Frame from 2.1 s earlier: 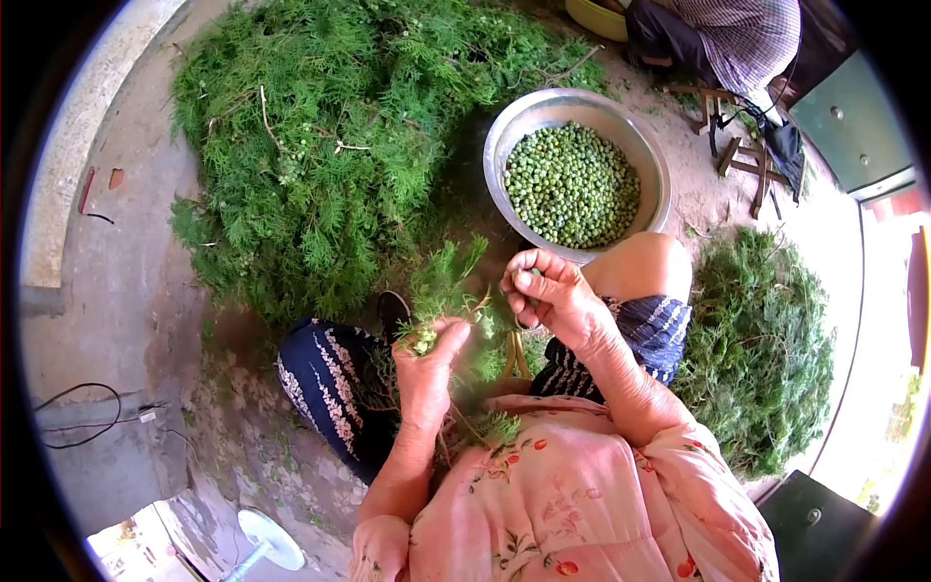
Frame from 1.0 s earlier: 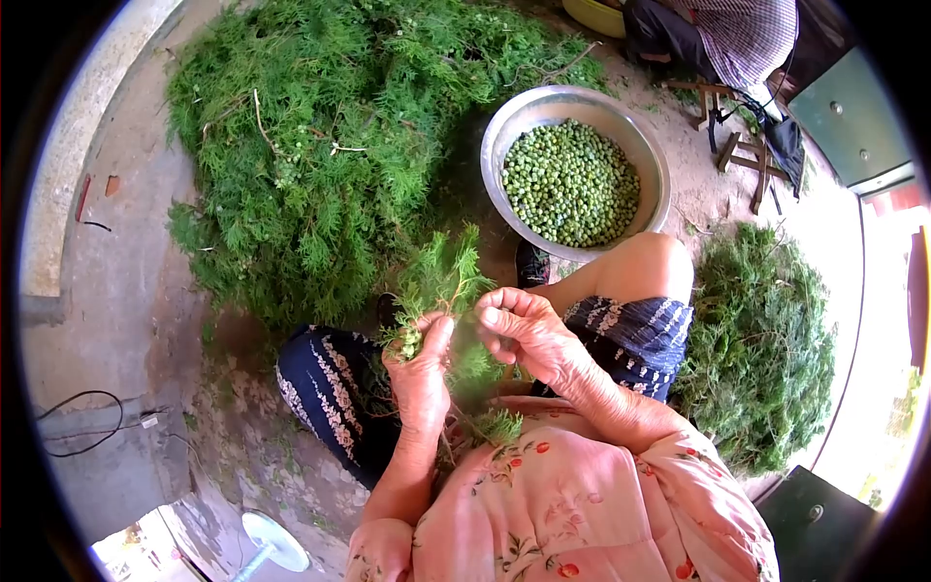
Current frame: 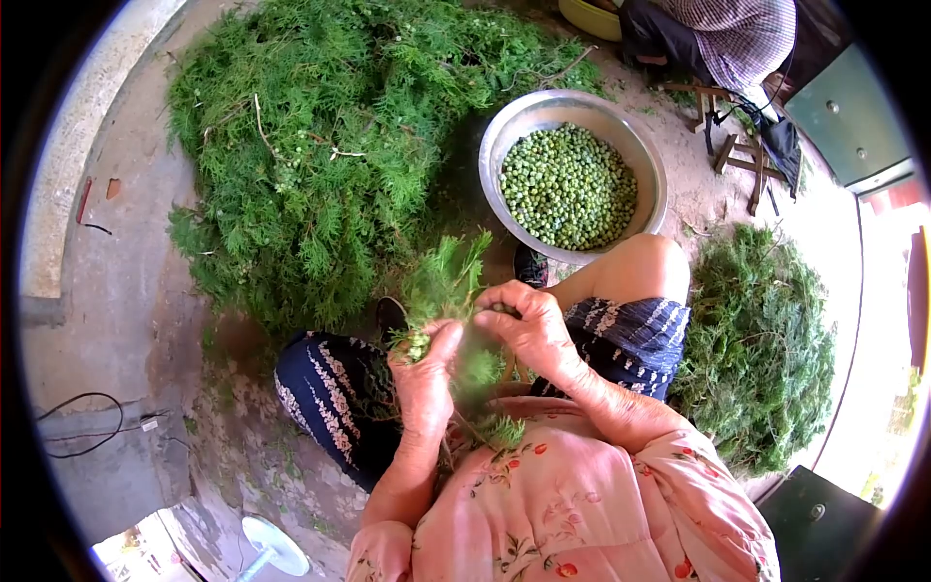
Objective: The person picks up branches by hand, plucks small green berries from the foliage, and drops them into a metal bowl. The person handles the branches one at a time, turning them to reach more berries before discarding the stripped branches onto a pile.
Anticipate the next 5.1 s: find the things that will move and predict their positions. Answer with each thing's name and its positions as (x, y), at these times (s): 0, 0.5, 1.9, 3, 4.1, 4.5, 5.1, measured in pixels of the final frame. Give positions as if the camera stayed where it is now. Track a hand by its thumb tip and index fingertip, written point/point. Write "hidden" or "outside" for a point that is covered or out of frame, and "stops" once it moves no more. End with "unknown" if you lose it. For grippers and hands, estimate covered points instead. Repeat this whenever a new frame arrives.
green cypress branch with berries: (455, 332) (461, 350) (473, 353) (421, 305) (449, 324) stops
left hand: (457, 328)/(452, 325) (463, 330)/(453, 330) (467, 337)/(472, 318) (436, 307)/(433, 299) (458, 336)/(457, 338) (459, 333)/(463, 332) (458, 331)/(458, 328)
right hand: (480, 317)/(482, 303) (622, 176)/(608, 185) (497, 329)/(497, 316) (500, 299)/(500, 284) (462, 316)/(459, 323) (469, 307)/(458, 310) (475, 301)/(462, 302)

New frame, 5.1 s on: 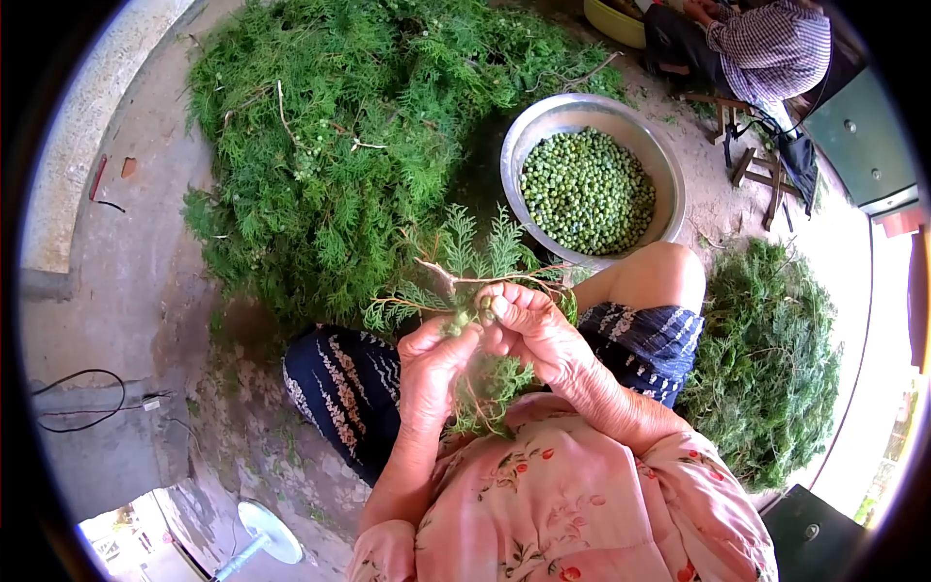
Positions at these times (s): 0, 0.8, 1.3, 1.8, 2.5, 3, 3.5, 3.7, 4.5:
green cypress branch with berries: (468, 313) (461, 319) (454, 315) (445, 317) (424, 297) (458, 295) (440, 245) (423, 232) (376, 233)
left hand: (479, 327)/(479, 325) (481, 335)/(480, 335) (469, 332)/(461, 349) (432, 319)/(435, 321) (368, 290)/(391, 294) (439, 271)/(447, 268) (411, 316)/(410, 305) (446, 298)/(449, 281) (403, 263)/(401, 237)
right hand: (497, 298)/(484, 299) (492, 302)/(482, 304) (473, 321)/(466, 310) (594, 210)/(596, 175) (494, 298)/(489, 281) (457, 237)/(458, 237) (537, 186)/(523, 196) (528, 223)/(511, 226) (484, 271)/(456, 270)

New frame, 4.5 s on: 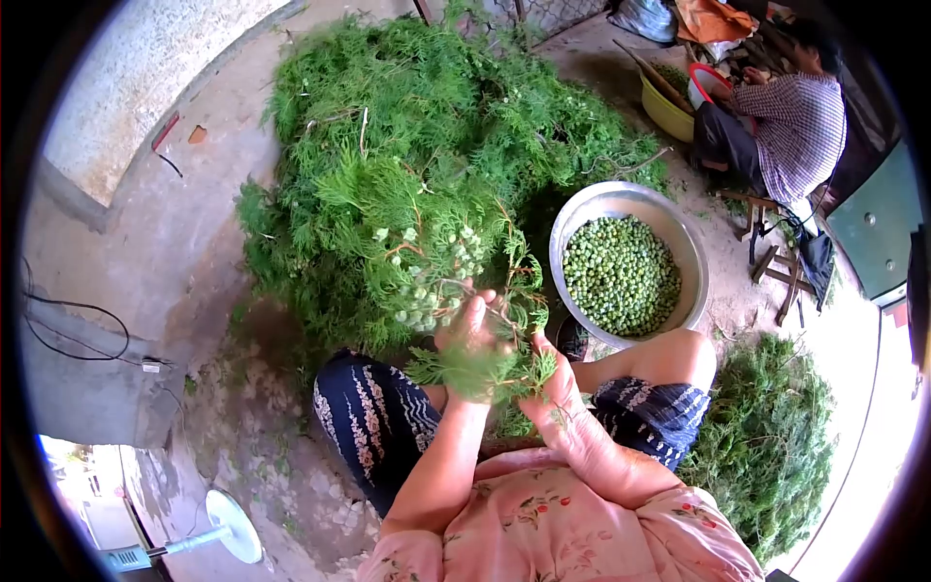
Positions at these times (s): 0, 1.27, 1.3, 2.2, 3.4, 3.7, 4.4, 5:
green cypress branch with berries: (454, 276) (459, 314) (456, 314) (459, 327) (401, 315) (433, 310) (482, 316) (500, 335)
thin bare twig: hidden (497, 301) (502, 299) (612, 222) (777, 304) (794, 315) hidden hidden
left hand: (478, 308)/(476, 285) (428, 351)/(457, 329) (424, 351)/(455, 328) (458, 367)/(450, 340) (356, 353)/(390, 335) (431, 360)/(426, 334) (462, 349)/(482, 326) (436, 353)/(491, 327)
right hand: (537, 329)/(514, 324) (531, 300)/(527, 307) (535, 299)/(530, 306) (619, 245)/(613, 240) (593, 361)/(591, 359) (796, 334)/(791, 334) (478, 414)/(462, 387) (512, 395)/(510, 371)

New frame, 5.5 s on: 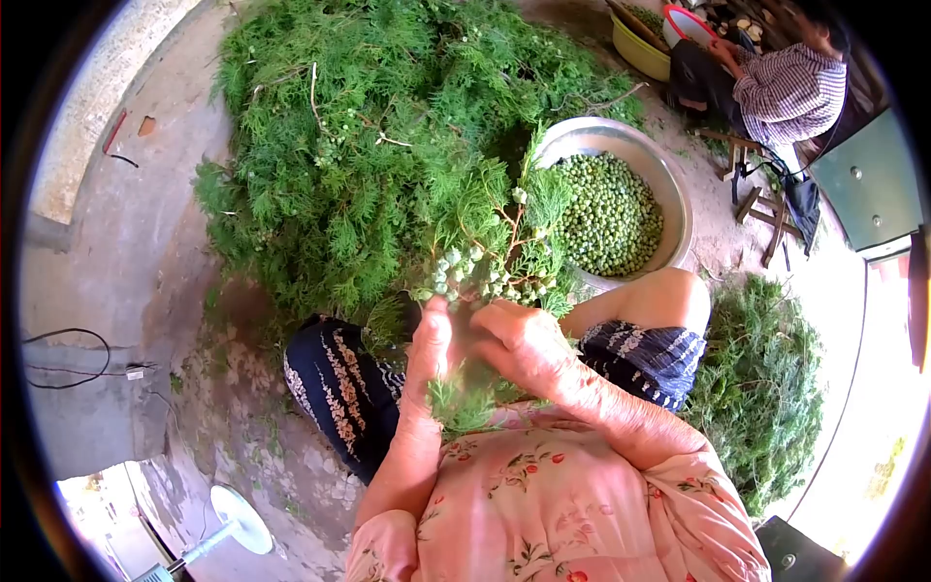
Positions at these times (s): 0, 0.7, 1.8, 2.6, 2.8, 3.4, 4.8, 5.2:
green cypress branch with berries: (487, 284) (482, 279) (473, 287) (475, 297) (478, 300) (481, 308) (482, 316) (473, 304)
left hand: (421, 315)/(465, 292) (474, 314)/(457, 278) (481, 313)/(464, 284) (459, 316)/(474, 310) (481, 320)/(480, 312) (475, 309)/(474, 301) (481, 311)/(479, 308) (467, 298)/(472, 302)
right hand: (478, 348)/(481, 325) (508, 325)/(504, 309) (528, 306)/(527, 283) (481, 318)/(474, 299) (481, 317)/(479, 303) (535, 273)/(538, 266) (492, 296)/(492, 298) (507, 300)/(505, 287)

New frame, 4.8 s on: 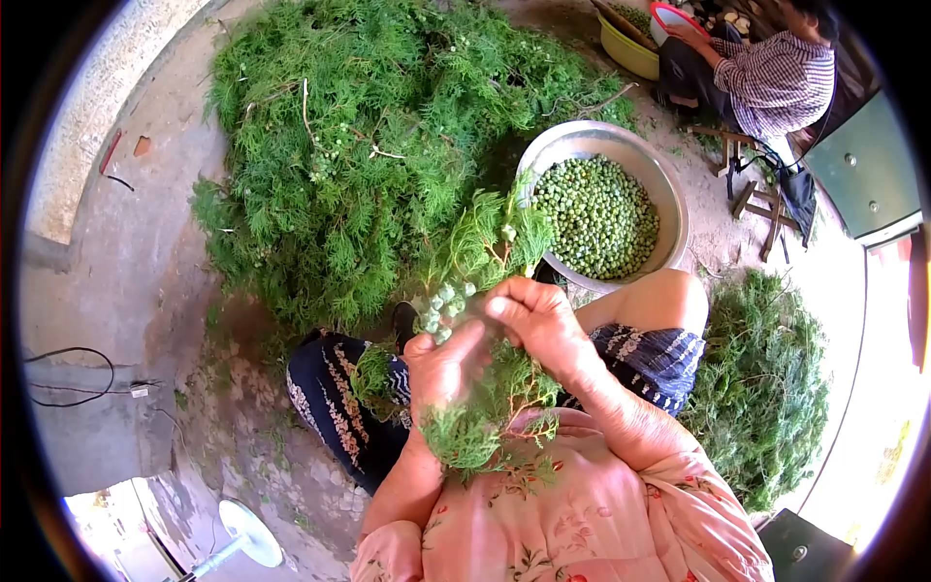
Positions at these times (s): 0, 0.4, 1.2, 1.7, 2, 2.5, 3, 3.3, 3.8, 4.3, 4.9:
green cypress branch with berries: (477, 327) (468, 315) (466, 319) (467, 326) (465, 323) (468, 315) (486, 334) (487, 344) (487, 346) (485, 331) (494, 335)
left hand: (476, 322)/(473, 319) (461, 311)/(467, 313) (455, 318)/(461, 316) (459, 316)/(460, 312) (457, 316)/(459, 315) (467, 341)/(456, 323) (483, 345)/(479, 330) (480, 355)/(479, 347) (473, 366)/(469, 357) (472, 349)/(469, 339) (483, 355)/(480, 346)
right hand: (486, 307)/(487, 309) (500, 311)/(498, 298) (506, 295)/(503, 290) (483, 331)/(481, 310) (522, 292)/(517, 282) (658, 196)/(659, 175) (523, 284)/(529, 259) (581, 228)/(572, 231) (564, 216)/(562, 214) (631, 198)/(630, 182) (567, 256)/(565, 259)

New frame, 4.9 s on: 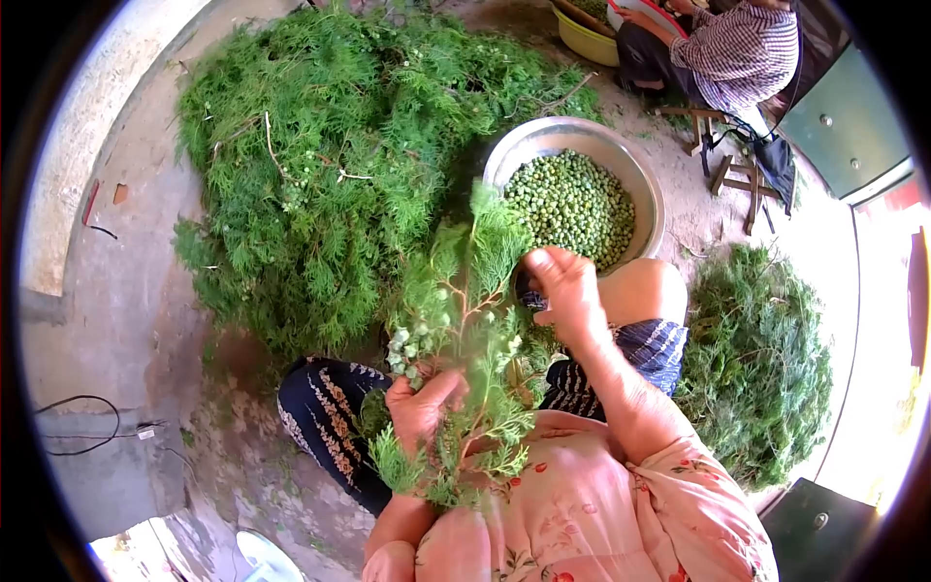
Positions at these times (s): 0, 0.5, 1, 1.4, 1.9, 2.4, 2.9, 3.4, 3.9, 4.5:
green cypress branch with berries: (460, 349) (447, 350) (387, 395) (384, 377) (422, 395) (466, 393) (467, 400) (448, 380) (450, 364) (445, 361)
left hand: (451, 370)/(448, 360) (447, 375)/(443, 369) (389, 424)/(373, 419) (374, 415)/(365, 405) (414, 434)/(404, 419) (462, 438)/(455, 420) (478, 413)/(472, 368) (359, 362)/(447, 348) (448, 384)/(459, 354) (439, 363)/(438, 345)
right hand: (526, 261)/(525, 265) (475, 325)/(482, 304) (527, 242)/(513, 243) (621, 165)/(611, 154) (658, 183)/(655, 158) (652, 174)/(655, 163) (508, 447)/(492, 434) (461, 380)/(422, 366) (461, 369)/(431, 351) (447, 315)/(446, 304)

